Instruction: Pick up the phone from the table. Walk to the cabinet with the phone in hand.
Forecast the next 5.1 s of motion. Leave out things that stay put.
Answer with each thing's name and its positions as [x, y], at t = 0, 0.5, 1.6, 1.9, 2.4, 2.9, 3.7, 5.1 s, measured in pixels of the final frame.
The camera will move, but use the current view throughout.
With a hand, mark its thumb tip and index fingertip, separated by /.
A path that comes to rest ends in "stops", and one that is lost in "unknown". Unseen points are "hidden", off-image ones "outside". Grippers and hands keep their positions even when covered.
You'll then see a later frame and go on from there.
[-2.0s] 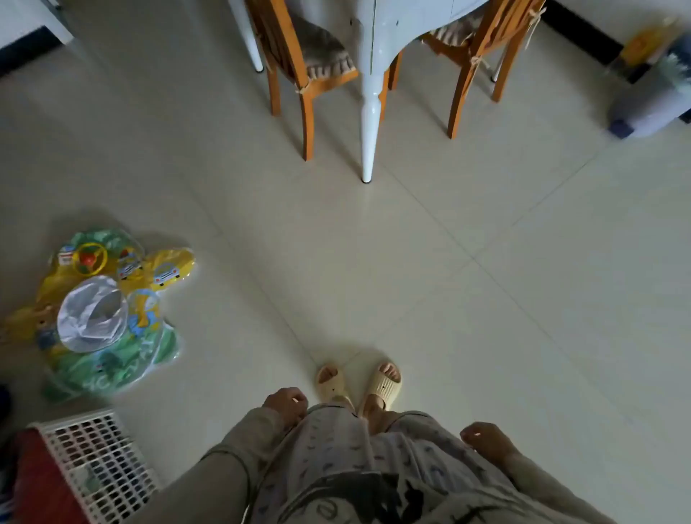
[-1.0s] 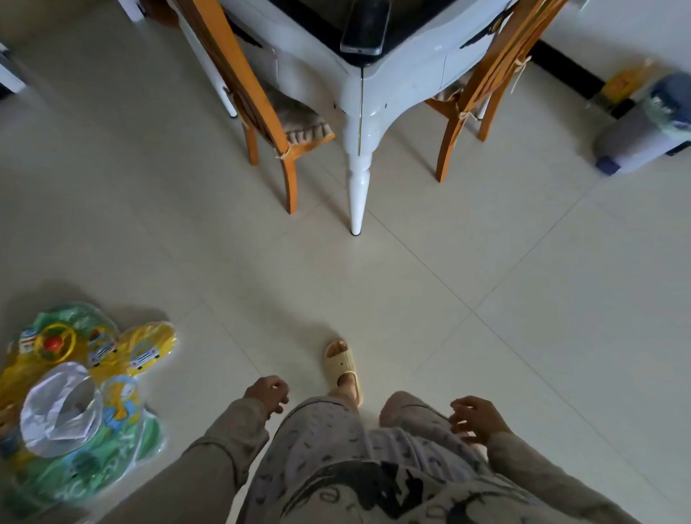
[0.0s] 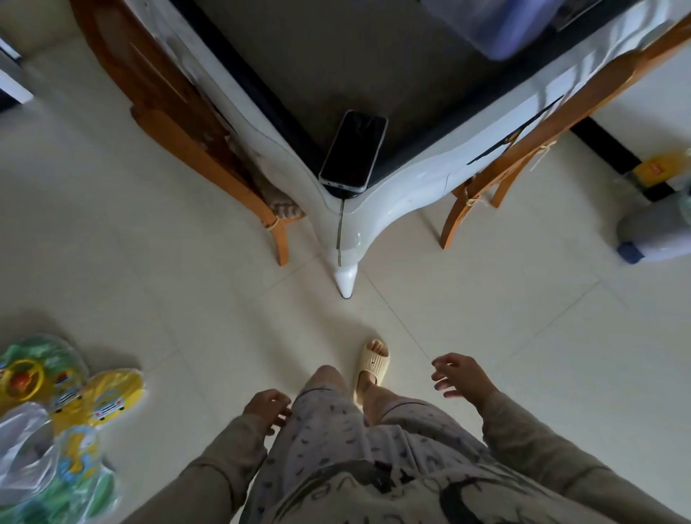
black smartphone: [353, 150] [353, 150] [355, 147] [357, 224] [310, 313] [417, 362] [563, 452] outside
left hand: [286, 403]/[289, 409] [305, 262]/[308, 273] [356, 149]/[339, 146] [349, 227]/[344, 217] [308, 308]/[311, 290] [416, 355]/[420, 341] [570, 453]/[568, 429] outside
right hand: [438, 364]/[432, 367] [448, 365]/[445, 366] [468, 374]/[457, 371] [451, 359]/[444, 359] [472, 429]/[466, 422] outside outside outside

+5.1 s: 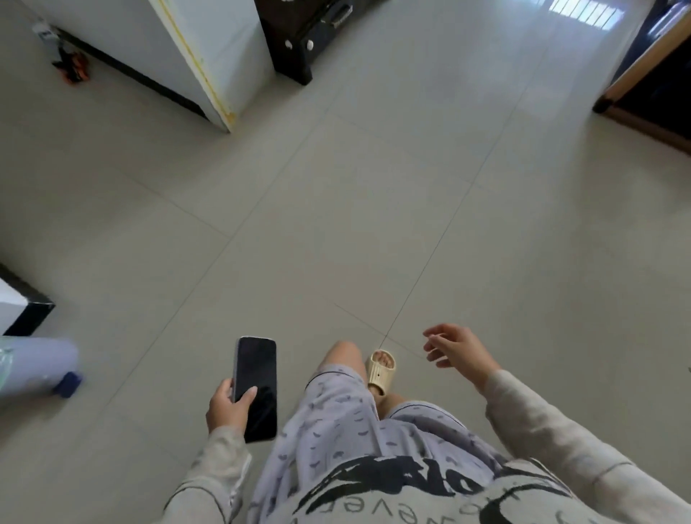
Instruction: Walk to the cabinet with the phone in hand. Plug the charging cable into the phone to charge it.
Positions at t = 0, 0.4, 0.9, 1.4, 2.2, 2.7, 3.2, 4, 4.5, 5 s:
black smartphone: [256, 388] [291, 279] [309, 115] [321, 78] outside outside outside outside outside outside
left hand: [253, 391]/[242, 392] [288, 279]/[282, 278] [306, 118]/[299, 116] [319, 80]/[312, 77] outside outside outside outside outside outside
right hand: [431, 339]/[420, 339] [436, 249]/[429, 249] [471, 155]/[465, 157] [437, 17]/[432, 19] outside outside outside outside outside outside

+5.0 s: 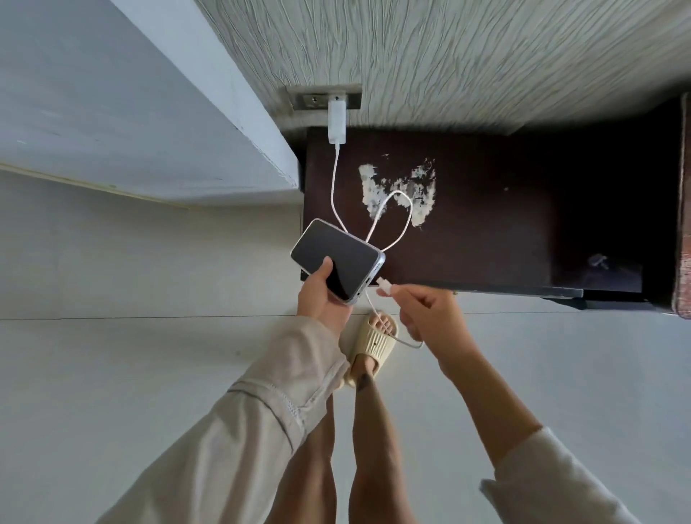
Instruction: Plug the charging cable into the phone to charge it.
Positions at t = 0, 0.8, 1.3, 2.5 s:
black smartphone: [337, 259] [351, 237] [371, 229] [385, 233]
white charging cable: [378, 221] [399, 229] [414, 220] [357, 222]
left hand: [332, 257]/[341, 256] [350, 243]/[347, 233] [371, 237]/[369, 229] [369, 256]/[377, 252]
right hand: [390, 286]/[385, 311] [390, 299]/[377, 315] [371, 311]/[367, 297] [377, 281]/[380, 266]

